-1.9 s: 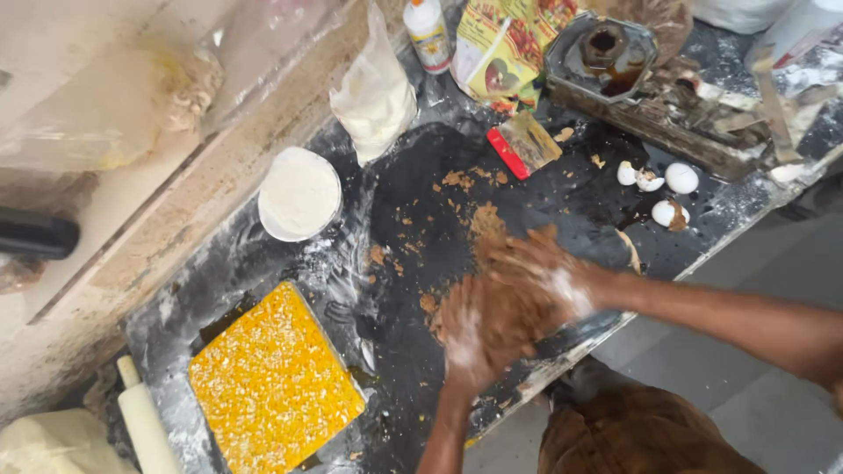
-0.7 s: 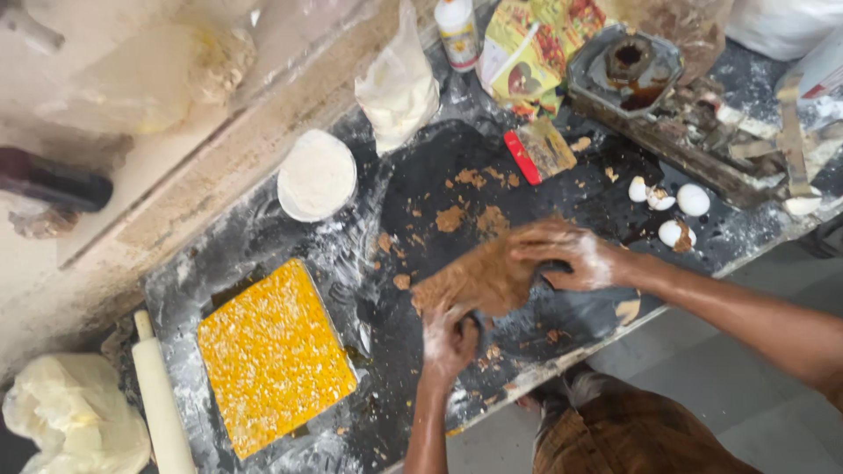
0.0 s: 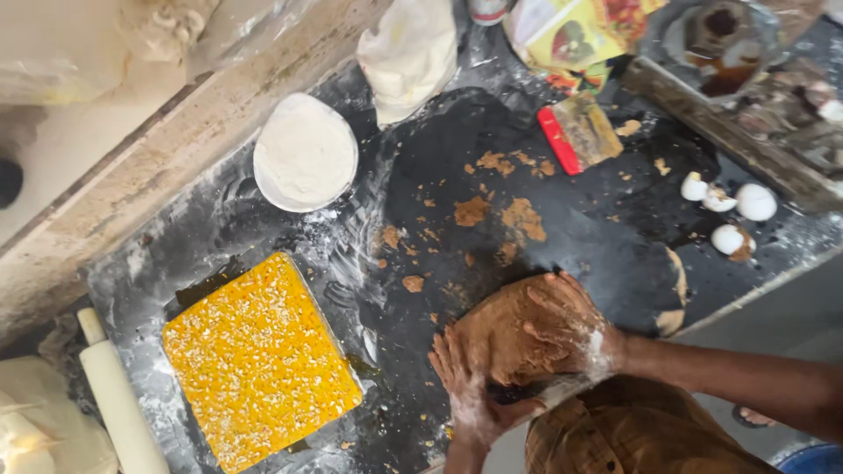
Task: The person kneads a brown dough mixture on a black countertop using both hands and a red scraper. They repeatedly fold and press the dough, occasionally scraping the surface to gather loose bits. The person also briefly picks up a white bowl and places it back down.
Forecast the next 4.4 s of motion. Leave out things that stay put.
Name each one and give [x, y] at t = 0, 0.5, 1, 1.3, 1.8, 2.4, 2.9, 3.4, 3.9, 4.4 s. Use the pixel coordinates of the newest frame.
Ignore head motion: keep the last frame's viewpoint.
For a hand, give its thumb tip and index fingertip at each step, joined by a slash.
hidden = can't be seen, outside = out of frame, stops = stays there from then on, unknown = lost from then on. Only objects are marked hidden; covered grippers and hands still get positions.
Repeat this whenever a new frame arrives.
brown dough lump: [511, 332] [432, 227] [465, 287] [464, 290] [510, 306] [464, 139] [508, 239] [538, 269] [511, 258] [498, 242]
left hand: [545, 402]/[487, 334] [418, 225]/[379, 210] [459, 329]/[426, 301] [407, 280]/[398, 265] [539, 361]/[518, 302] [464, 135]/[431, 110] [502, 266]/[482, 238] [514, 291]/[491, 263] [525, 298]/[498, 251] [527, 276]/[481, 229]
right hand: [548, 374]/[529, 315] [435, 211]/[415, 159] [499, 314]/[476, 257] [467, 279]/[448, 232] [541, 351]/[517, 295] [472, 156]/[454, 98] [554, 233]/[551, 184] [540, 295]/[543, 243] [517, 299]/[513, 236] [515, 272]/[502, 203]

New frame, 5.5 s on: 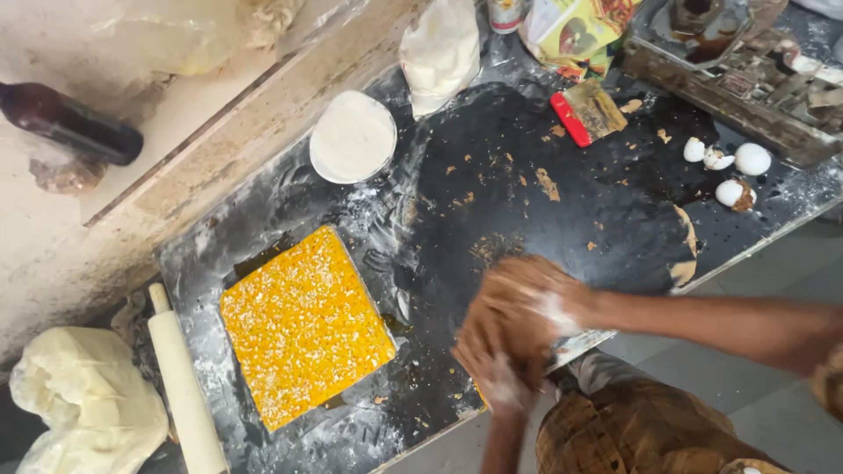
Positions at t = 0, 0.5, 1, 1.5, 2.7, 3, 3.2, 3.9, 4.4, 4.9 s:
brown dough lump: [511, 323] [497, 295] [539, 269] [511, 192] [540, 250] [506, 193] [540, 229] [571, 263] [565, 222] [603, 261]
left hand: [546, 345]/[488, 316] [526, 320]/[472, 302] [561, 303]/[502, 263] [494, 165]/[463, 169] [548, 268]/[531, 240] [509, 191]/[480, 169] [573, 269]/[536, 225] [605, 335]/[573, 263] [589, 239]/[556, 192] [595, 292]/[584, 269]
right hand: [533, 345]/[490, 297] [528, 323]/[474, 273] [553, 322]/[544, 267] [506, 192]/[497, 152] [552, 271]/[534, 219] [509, 198]/[486, 163] [563, 252]/[526, 204] [608, 311]/[583, 259] [583, 239]/[573, 185] [633, 260]/[627, 213]

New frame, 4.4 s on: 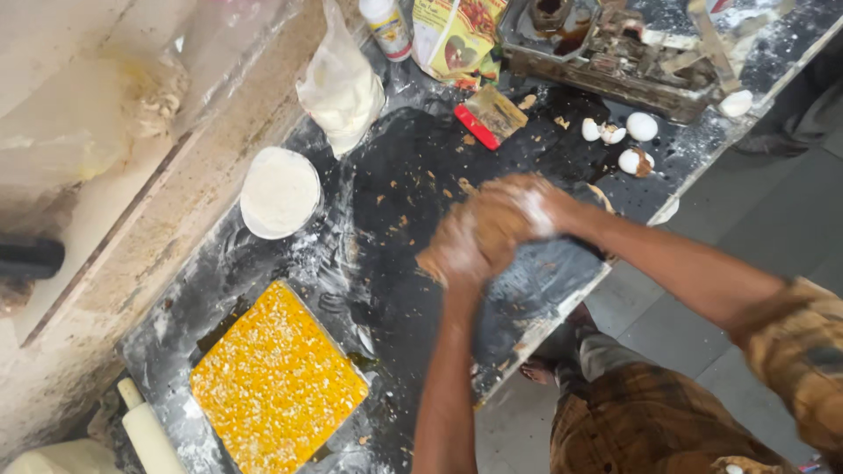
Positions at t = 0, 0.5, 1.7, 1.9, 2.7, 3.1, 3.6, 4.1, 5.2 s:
brown dough lump: [485, 232] [518, 261] [519, 260] [515, 252] [506, 261] [504, 269] [455, 237] [453, 279] [404, 324]
left hand: [508, 243]/[467, 208] [516, 292]/[502, 273] [496, 258]/[467, 245] [490, 249]/[463, 238] [429, 319]/[410, 303] [542, 289]/[474, 263] [450, 234]/[410, 237] [417, 308]/[401, 292] [391, 352]/[363, 360]
right hand: [507, 243]/[483, 197] [548, 253]/[529, 212] [465, 180]/[458, 177] [457, 209]/[450, 207] [551, 256]/[529, 199] [524, 287]/[501, 221] [463, 241]/[438, 197] [482, 309]/[425, 283] [402, 358]/[387, 355]

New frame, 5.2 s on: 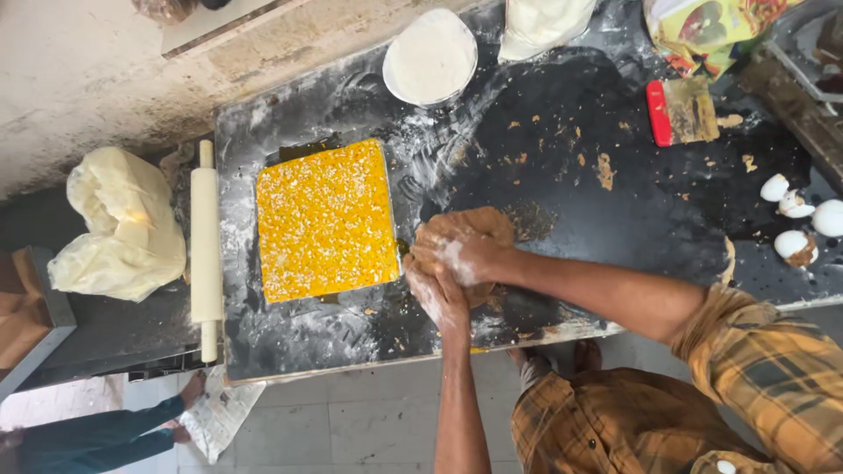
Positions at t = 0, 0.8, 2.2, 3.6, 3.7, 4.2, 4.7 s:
brown dough lump: [464, 250] [566, 245] [579, 230] [564, 258] [564, 253] [559, 252] [567, 252]
red-handled dough scraper: [681, 111] [681, 111] [716, 109] [682, 139] [616, 166] [560, 146] [509, 146]
left hand: [440, 265]/[411, 255] [553, 230]/[522, 212] [620, 247]/[603, 221] [598, 300]/[582, 267] [594, 295]/[578, 268] [591, 292]/[576, 266] [601, 292]/[585, 264]
right hand: [442, 276]/[429, 265] [559, 281]/[572, 221] [715, 111]/[726, 82] [700, 124]/[698, 123] [654, 132]/[633, 129] [561, 149]/[554, 133] [513, 150]/[502, 133]

